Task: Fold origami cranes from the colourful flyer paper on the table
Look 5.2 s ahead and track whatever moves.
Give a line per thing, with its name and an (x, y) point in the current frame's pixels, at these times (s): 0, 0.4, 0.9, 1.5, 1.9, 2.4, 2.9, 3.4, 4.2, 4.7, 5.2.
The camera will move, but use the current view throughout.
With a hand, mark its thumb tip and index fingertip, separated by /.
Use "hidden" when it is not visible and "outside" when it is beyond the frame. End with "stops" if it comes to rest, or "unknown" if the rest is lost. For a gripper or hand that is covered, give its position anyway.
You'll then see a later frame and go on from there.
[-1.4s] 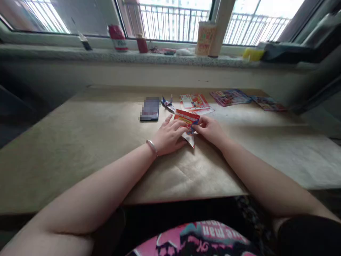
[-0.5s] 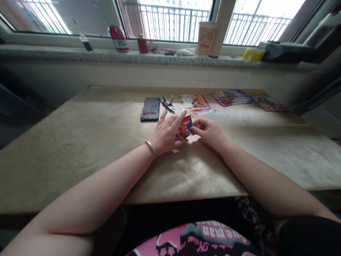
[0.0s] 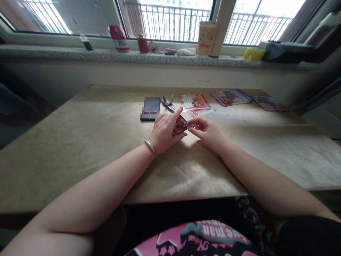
red and blue folded flyer paper: (181, 126) (180, 124) (179, 125) (179, 121) (179, 121) (179, 120) (179, 120) (181, 120) (182, 118) stops
left hand: (185, 134)/(182, 108) (184, 130)/(183, 116) (184, 127)/(183, 127) (183, 127)/(186, 127) (185, 128)/(186, 128) (185, 128)/(187, 128) (184, 127)/(187, 128) (185, 129)/(185, 129) stops

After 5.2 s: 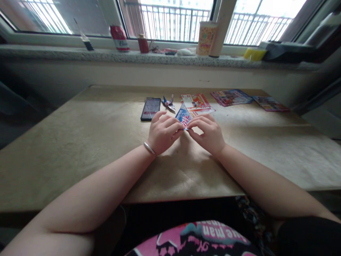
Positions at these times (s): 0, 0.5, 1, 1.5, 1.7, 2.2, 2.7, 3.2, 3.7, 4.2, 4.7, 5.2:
left hand: (183, 128)/(183, 130) (183, 129)/(183, 130) (183, 128)/(183, 131) (182, 127)/(181, 128) (181, 124)/(179, 126) (182, 127)/(181, 128) (174, 122)/(177, 123) (176, 126)/(179, 129) (175, 131)/(182, 131) (183, 142)/(187, 132) (186, 144)/(187, 134) (185, 145)/(188, 134)
right hand: (189, 128)/(188, 130) (189, 127)/(189, 129) (191, 126)/(190, 128) (193, 124)/(192, 125) (195, 123)/(194, 123) (193, 126)/(192, 128) (194, 126)/(193, 126) (195, 120)/(201, 109) (196, 125)/(196, 126) (194, 128)/(194, 127) (191, 127)/(193, 121) (193, 123)/(196, 120)

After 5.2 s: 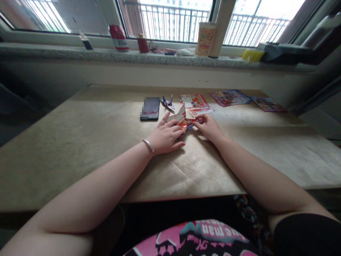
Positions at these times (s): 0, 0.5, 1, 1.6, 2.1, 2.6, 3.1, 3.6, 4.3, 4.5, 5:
red and blue folded flyer paper: (183, 121) (184, 122) (187, 125) (187, 127) (188, 133) (191, 133) (188, 132) (184, 132) (185, 130) (183, 128) (182, 126)
left hand: (184, 144)/(187, 134) (184, 146)/(187, 136) (184, 147)/(191, 138) (185, 146)/(190, 141) (188, 147)/(189, 131) (190, 150)/(192, 138) (188, 145)/(186, 133) (183, 141)/(189, 117) (184, 139)/(188, 113) (186, 135)/(187, 114) (184, 131)/(183, 123)
right hand: (192, 123)/(195, 120) (194, 121)/(196, 120) (197, 121)/(200, 117) (192, 126)/(195, 128) (191, 129)/(196, 131) (190, 128)/(196, 131) (191, 129)/(196, 131) (189, 130)/(191, 132) (189, 126)/(191, 126) (191, 124)/(191, 125) (187, 128)/(188, 126)

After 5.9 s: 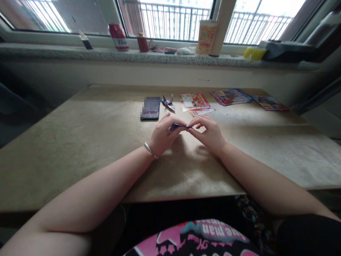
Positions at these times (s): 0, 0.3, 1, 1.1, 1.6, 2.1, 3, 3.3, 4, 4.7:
red and blue folded flyer paper: (179, 127) (179, 127) (178, 126) (178, 126) (177, 126) (178, 127) (178, 127) (178, 128) (187, 117) (187, 118)
left hand: (185, 127)/(185, 126) (185, 127)/(185, 126) (184, 127)/(183, 125) (183, 126)/(183, 125) (183, 126)/(182, 125) (184, 127)/(183, 127) (184, 128)/(184, 128) (185, 128)/(185, 128) (184, 131)/(177, 113) (175, 124)/(171, 109)
right hand: (186, 129)/(188, 129) (187, 129)/(188, 129) (186, 128)/(188, 131) (186, 128)/(188, 131) (186, 129)/(186, 130) (186, 130)/(186, 131) (185, 131)/(186, 132) (186, 132)/(186, 132) (188, 126)/(189, 127) (195, 119)/(195, 120)

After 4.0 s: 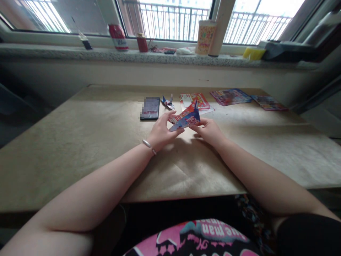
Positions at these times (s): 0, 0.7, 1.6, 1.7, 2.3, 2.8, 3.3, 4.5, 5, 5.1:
left hand: (184, 131)/(177, 113) (174, 124)/(171, 109) (178, 124)/(179, 119) (179, 124)/(179, 119) (181, 123)/(179, 120) (185, 127)/(181, 120) (186, 128)/(182, 125) (187, 131)/(183, 124) stops
right hand: (188, 125)/(189, 127) (195, 119)/(195, 120) (190, 126)/(189, 126) (189, 126)/(188, 126) (188, 126)/(187, 127) (187, 125)/(188, 125) (185, 126)/(186, 126) (184, 128)/(187, 126) (183, 130)/(185, 126) (182, 130)/(185, 125)

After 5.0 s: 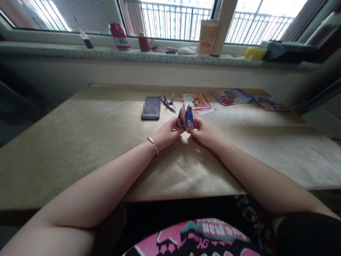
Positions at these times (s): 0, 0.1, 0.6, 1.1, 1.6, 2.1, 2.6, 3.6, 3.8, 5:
red and blue folded flyer paper: (186, 120) (185, 120) (185, 120) (187, 122) (186, 124) (185, 126) (186, 127) stops
left hand: (186, 131)/(185, 125) (186, 131)/(186, 125) (187, 132)/(187, 123) (186, 126)/(184, 125) (186, 123)/(180, 123) (185, 123)/(182, 121) (187, 126)/(182, 123) (187, 123)/(182, 124) (187, 125)/(182, 125) (186, 128)/(182, 122)

